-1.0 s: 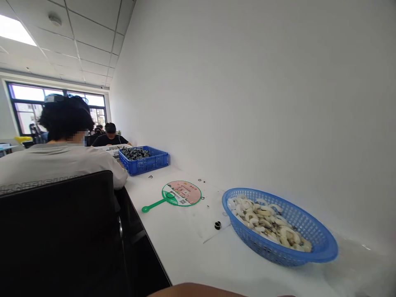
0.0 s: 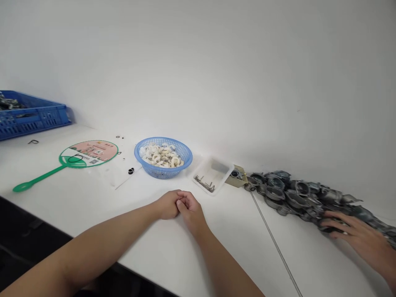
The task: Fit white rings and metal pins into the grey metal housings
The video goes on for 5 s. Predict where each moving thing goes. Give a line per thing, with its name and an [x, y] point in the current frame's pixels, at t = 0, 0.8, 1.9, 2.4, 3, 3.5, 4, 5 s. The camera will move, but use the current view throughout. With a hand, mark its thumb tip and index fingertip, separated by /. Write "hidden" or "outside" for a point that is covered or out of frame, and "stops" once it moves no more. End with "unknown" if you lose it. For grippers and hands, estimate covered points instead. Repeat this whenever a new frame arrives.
right hand: [180, 201]/[176, 195] [177, 203]/[177, 197] [179, 202]/[177, 198] [178, 203]/[177, 197] [178, 203]/[178, 193] [179, 197]/[181, 188] stops

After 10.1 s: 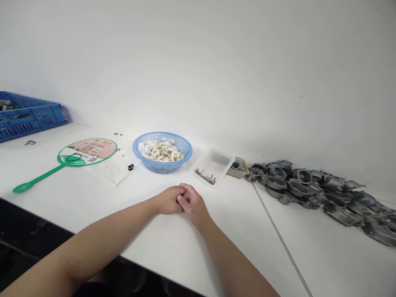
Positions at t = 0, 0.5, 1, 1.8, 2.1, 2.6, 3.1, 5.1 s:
grey metal housing: hidden hidden hidden hidden hidden hidden [59, 128] [99, 129]
left hand: [183, 207]/[190, 207] [182, 208]/[189, 207] [184, 206]/[193, 206] [187, 207]/[192, 206] [185, 205]/[191, 204] [181, 200]/[188, 200] [183, 197]/[188, 194] [110, 138]/[105, 130]
right hand: [179, 196]/[179, 185] [179, 196]/[179, 185] [179, 196]/[179, 185] [181, 195]/[180, 184] [181, 194]/[181, 184] [181, 190]/[181, 181] [181, 185]/[181, 179] unknown

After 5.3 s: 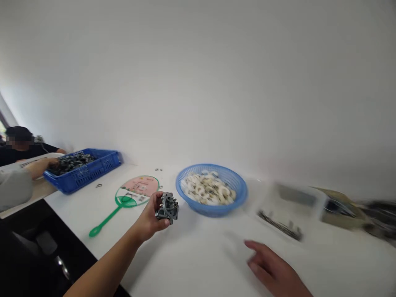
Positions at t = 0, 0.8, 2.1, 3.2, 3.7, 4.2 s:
grey metal housing: [167, 207] outside [244, 270] [226, 272] [228, 275] [229, 280]
white plastic ring: hidden hidden hidden [297, 271] outside outside
left hand: [170, 222]/[169, 197] outside/[266, 256] outside/[258, 253] outside/[252, 256] outside/[250, 255] outside/[249, 255]
right hand: [251, 257]/[246, 244] [279, 264]/[262, 250] [229, 189]/[220, 186] [308, 270]/[287, 250] outside outside

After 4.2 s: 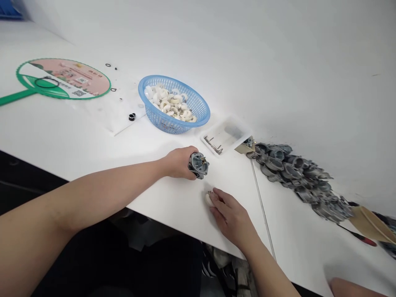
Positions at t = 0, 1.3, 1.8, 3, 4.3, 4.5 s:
white plastic ring: [209, 199] [203, 162] [203, 162] [202, 161] [205, 165] [206, 164]
left hand: [195, 178]/[199, 156] [198, 176]/[200, 160] [199, 175]/[204, 155] [202, 164]/[206, 150] [201, 167]/[205, 151] [202, 167]/[204, 151]
right hand: [215, 206]/[209, 195] [205, 166]/[207, 161] [203, 166]/[209, 156] [201, 165]/[205, 156] [230, 148]/[231, 144] [228, 142]/[227, 139]

